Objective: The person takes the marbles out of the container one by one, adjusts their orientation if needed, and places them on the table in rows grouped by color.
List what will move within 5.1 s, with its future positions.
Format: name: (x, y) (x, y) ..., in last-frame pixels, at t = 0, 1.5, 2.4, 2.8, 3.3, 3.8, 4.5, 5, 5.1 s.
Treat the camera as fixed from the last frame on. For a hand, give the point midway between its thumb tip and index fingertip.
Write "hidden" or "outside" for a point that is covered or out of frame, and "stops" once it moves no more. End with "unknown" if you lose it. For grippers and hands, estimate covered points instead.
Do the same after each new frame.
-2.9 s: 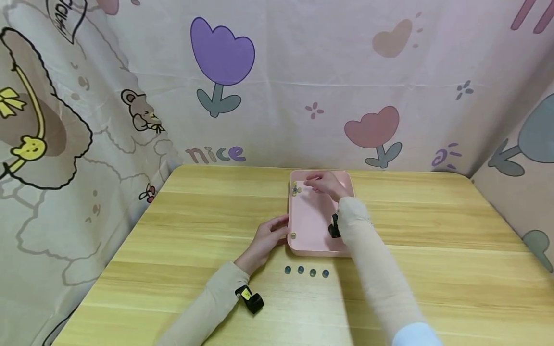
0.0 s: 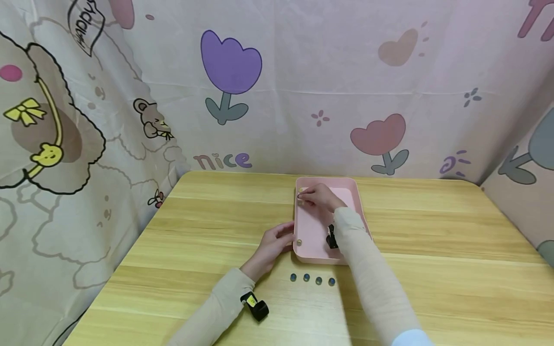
blue glass marble: (299, 200) (306, 196) (326, 194) (330, 201) (338, 208) (341, 221) (354, 234) (357, 242) (358, 243)
right hand: (295, 199) (301, 200) (322, 198) (325, 204) (334, 212) (338, 226) (350, 240) (354, 248) (355, 250)

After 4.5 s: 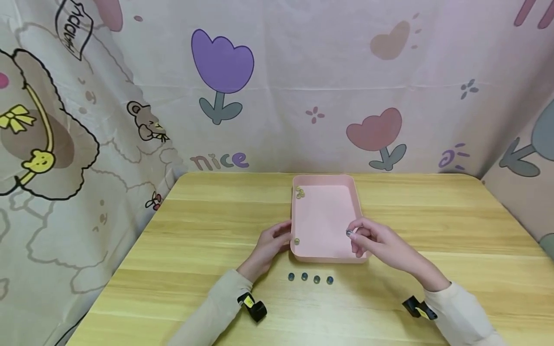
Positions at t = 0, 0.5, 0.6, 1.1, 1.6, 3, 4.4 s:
blue glass marble: (349, 233) (353, 240) (354, 242) (353, 249) (347, 261) (343, 276) (341, 278)
right hand: (346, 239) (349, 246) (350, 249) (351, 255) (344, 267) (339, 284) (335, 282)

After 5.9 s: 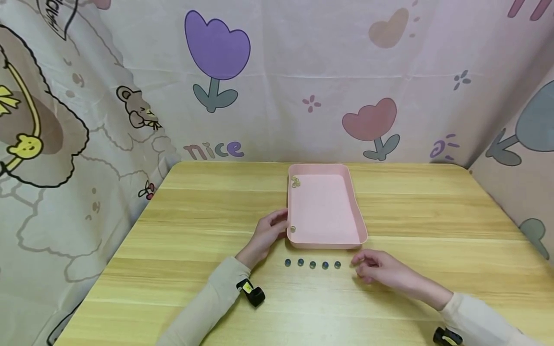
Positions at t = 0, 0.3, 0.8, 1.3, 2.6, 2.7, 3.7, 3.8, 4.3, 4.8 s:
right hand: (350, 271) (355, 268) (350, 243) (326, 227) (287, 223) (287, 221) (289, 228) (290, 230) (289, 231) (291, 224)

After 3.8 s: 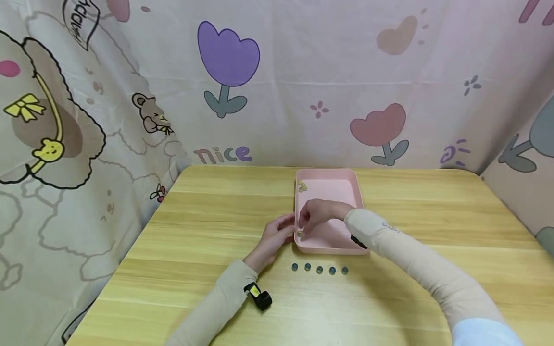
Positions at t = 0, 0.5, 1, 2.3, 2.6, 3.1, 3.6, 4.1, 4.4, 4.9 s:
yellow glass marble: (300, 235) (301, 234) (301, 230) (311, 186) (313, 186) (326, 194) (336, 191) (335, 198) (334, 208) (337, 227)
right hand: (297, 234) (296, 235) (298, 228) (306, 189) (308, 188) (321, 195) (330, 193) (329, 201) (329, 212) (330, 231)

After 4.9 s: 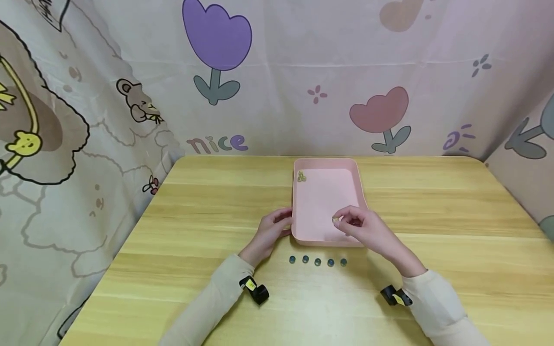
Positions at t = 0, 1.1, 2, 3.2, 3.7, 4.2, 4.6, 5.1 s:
yellow glass marble: (336, 221) (307, 267) (293, 279) stops
right hand: (329, 225) (301, 271) (284, 282) (284, 284) (284, 283) (284, 282) (289, 285) (311, 265)

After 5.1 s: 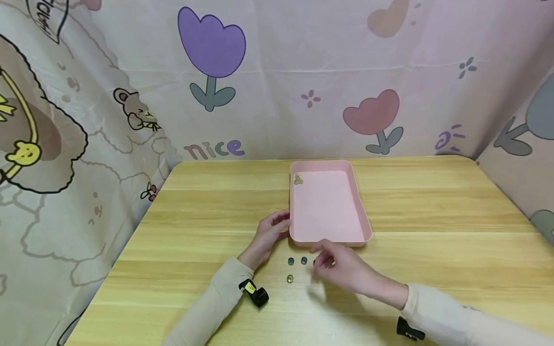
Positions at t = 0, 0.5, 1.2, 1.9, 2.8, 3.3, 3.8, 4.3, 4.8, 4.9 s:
right hand: (309, 265) (310, 223) (312, 209) (329, 209) (328, 193) (314, 172) (302, 175) (297, 182) stops

